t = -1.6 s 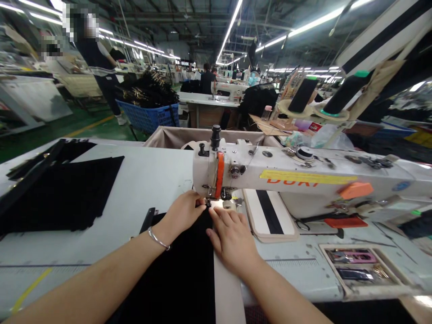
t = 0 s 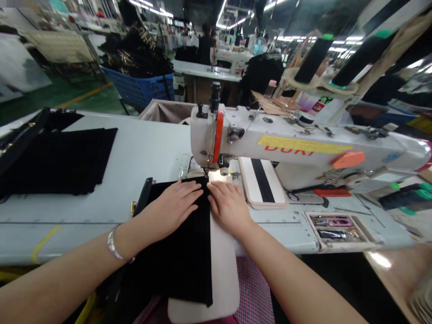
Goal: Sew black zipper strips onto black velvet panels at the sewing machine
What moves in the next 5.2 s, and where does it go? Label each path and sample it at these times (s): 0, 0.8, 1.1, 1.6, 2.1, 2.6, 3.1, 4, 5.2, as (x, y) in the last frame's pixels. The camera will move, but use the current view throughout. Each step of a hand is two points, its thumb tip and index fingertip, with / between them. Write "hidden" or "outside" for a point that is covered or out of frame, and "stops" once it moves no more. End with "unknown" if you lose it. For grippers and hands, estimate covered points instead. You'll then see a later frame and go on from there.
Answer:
black velvet panel with zipper: (172, 241) (171, 238) (170, 238) (169, 217) (170, 217) (172, 203) (172, 190) (177, 161) (175, 149)
beige rounded backing panel: (221, 252) (221, 241) (218, 238) (218, 218) (220, 228) (218, 216) (216, 197) (215, 180) (213, 177)
left hand: (196, 208)/(204, 196) (197, 192)/(206, 181) (198, 190)/(206, 181) (177, 280)/(201, 265) (181, 276)/(203, 261) (193, 234)/(210, 220) (185, 237)/(206, 231) (194, 191)/(206, 191) (196, 174)/(204, 176)
right hand: (211, 197)/(207, 185) (207, 196)/(207, 182) (207, 196)/(207, 181) (206, 273)/(205, 247) (208, 296)/(204, 272) (208, 269)/(202, 253) (207, 240)/(202, 226) (208, 205)/(206, 193) (217, 194)/(213, 183)

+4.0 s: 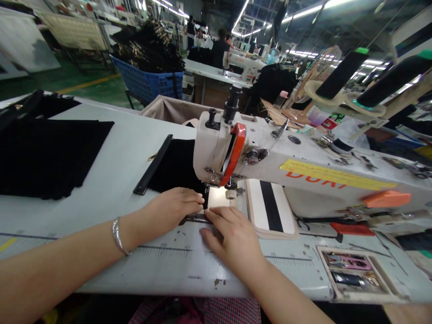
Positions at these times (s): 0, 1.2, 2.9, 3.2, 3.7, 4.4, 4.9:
black velvet panel with zipper: (175, 168) (175, 155) (182, 118) stops
beige rounded backing panel: (216, 196) (213, 192) (191, 113) stops
beige rounded panel with striped face: (271, 208) (271, 208) (210, 292) (198, 269) (198, 261) (199, 258) (197, 265)
black velvet panel with zipper: (51, 157) (51, 157) (51, 157) (51, 157) (51, 157) (17, 150) (66, 219)
left hand: (190, 209)/(204, 210) (194, 188)/(204, 191) (193, 235)/(210, 227) (202, 222)/(209, 207) (203, 217)/(211, 203) (73, 169)/(78, 158) (108, 175)/(123, 165)
right hand: (205, 230)/(205, 214) (217, 217)/(213, 203) unknown

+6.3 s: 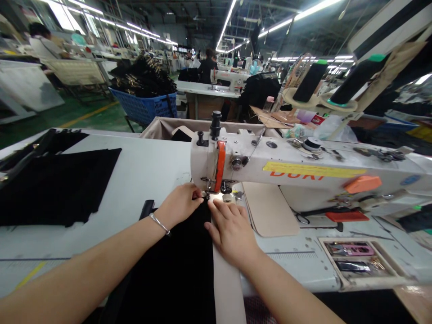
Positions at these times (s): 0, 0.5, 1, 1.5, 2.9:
beige rounded panel with striped face: (225, 270) (223, 271) (223, 258) (225, 267) (219, 214)
black velvet panel with zipper: (172, 268) (172, 268) (169, 261) (169, 265) (173, 199)
left hand: (200, 199)/(201, 197) (198, 215)/(207, 208) outside/(204, 321) (183, 319)/(210, 295) (188, 245)/(204, 247)
right hand: (207, 225)/(209, 203) (207, 226)/(207, 207) outside/(206, 293) outside (212, 256)/(205, 241)

